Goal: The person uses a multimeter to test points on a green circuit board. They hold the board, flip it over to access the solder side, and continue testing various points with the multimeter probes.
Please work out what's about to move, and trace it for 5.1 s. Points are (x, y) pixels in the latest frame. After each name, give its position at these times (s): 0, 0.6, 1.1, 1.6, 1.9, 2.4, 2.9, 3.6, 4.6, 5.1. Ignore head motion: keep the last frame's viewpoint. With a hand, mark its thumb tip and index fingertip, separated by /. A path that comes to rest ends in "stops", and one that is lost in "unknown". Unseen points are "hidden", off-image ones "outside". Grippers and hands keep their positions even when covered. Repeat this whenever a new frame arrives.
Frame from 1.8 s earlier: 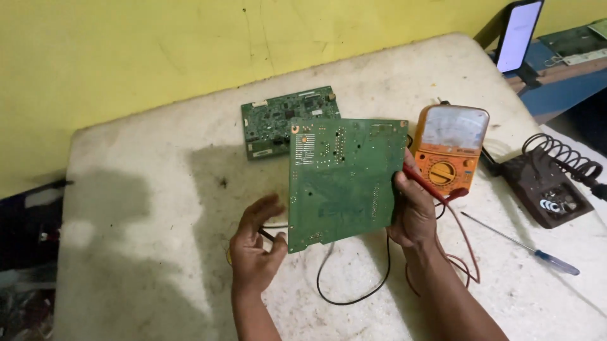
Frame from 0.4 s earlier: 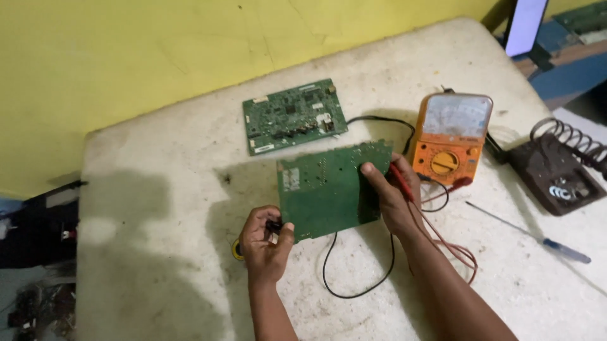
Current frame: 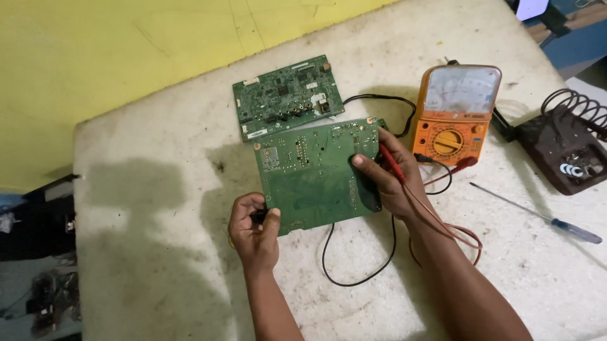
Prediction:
right hand: (356, 161)/(359, 131) (351, 164)/(360, 126) (365, 150)/(371, 134) (358, 160)/(367, 133) (360, 160)/(367, 134) (348, 187)/(362, 125) (345, 191)/(359, 128) (344, 191)/(359, 127) (347, 186)/(362, 126) (348, 182)/(362, 122)

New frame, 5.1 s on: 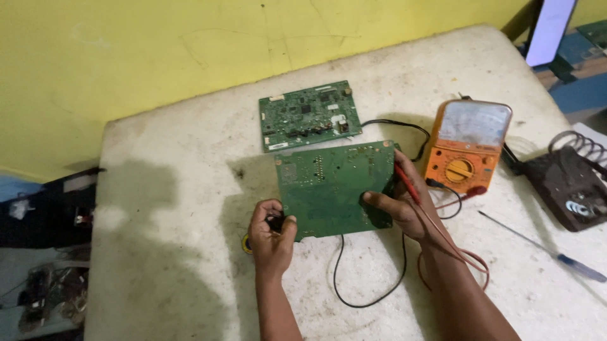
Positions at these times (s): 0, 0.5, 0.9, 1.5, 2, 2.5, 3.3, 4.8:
large green circuit board with bare solder side: (337, 190) (342, 191) (338, 190) (370, 233) (334, 274) stops
red multimeter probe: (406, 183) (407, 184) (406, 184) (451, 240) (393, 276) (437, 332) outside outside
black multimeter probe: (276, 224) (278, 223) (276, 224) (278, 304) outside outside outside outside
left hand: (292, 220)/(283, 212) (294, 221)/(287, 213) (291, 220)/(283, 212) (258, 302)/(250, 294) outside outside outside outside
right hand: (365, 196)/(382, 142) (365, 198)/(379, 147) (362, 197)/(380, 145) (413, 231)/(412, 199) (368, 271)/(382, 228) (411, 326)/(410, 309) outside outside

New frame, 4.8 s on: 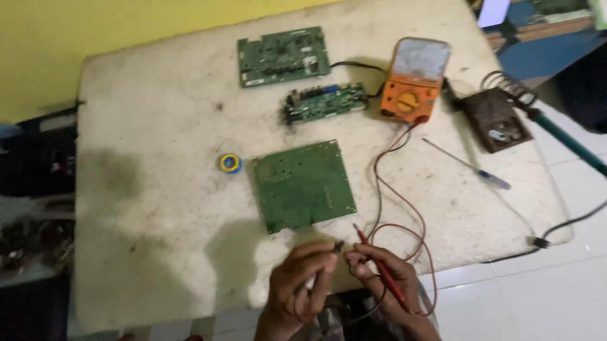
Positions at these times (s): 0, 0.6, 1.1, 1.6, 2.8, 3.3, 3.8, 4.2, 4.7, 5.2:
red multimeter probe: (381, 268) (363, 177) (312, 247) (308, 252) (366, 178) (352, 180) stops
black multimeter probe: (327, 256) (294, 172) (272, 164) (263, 157) (293, 175) (299, 177) (303, 174) stops
left hand: (327, 264)/(332, 256) (305, 166)/(306, 158) (281, 162)/(278, 156) (267, 162)/(269, 146) (304, 169)/(310, 157) (312, 168)/(317, 156) (316, 169)/(318, 159) stops
right hand: (357, 267)/(356, 245) (354, 170)/(348, 158) (306, 247)/(295, 235) (299, 255)/(287, 242) (359, 171)/(357, 164) (343, 172)/(344, 167) stops

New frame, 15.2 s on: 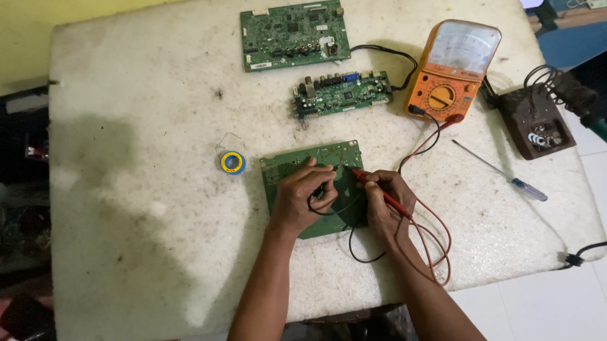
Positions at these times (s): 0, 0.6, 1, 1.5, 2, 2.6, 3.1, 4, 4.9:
large green circuit board with bare solder side: (316, 189) (316, 189) (316, 189) (316, 189) (316, 189) (319, 195) (326, 131) (327, 121) (326, 121)
red multimeter probe: (382, 193) (382, 194) (382, 193) (381, 194) (416, 190) (387, 178) (404, 114) (397, 107) (397, 106)
black multimeter probe: (321, 189) (322, 189) (322, 190) (322, 190) (315, 185) (286, 165) (257, 144) (258, 131) (259, 132)
left hand: (334, 182)/(338, 176) (333, 182)/(337, 178) (336, 183)/(338, 178) (335, 183)/(338, 179) (323, 177)/(329, 169) (273, 247)/(282, 235) (274, 133)/(259, 119) (277, 115)/(269, 108) (280, 116)/(271, 110)
right hand: (370, 184)/(368, 180) (371, 183)/(369, 178) (365, 184)/(369, 181) (365, 184)/(369, 182) (405, 172)/(403, 167) (347, 179)/(368, 165) (373, 107)/(399, 102) (352, 95)/(379, 95) (354, 95)/(380, 94)

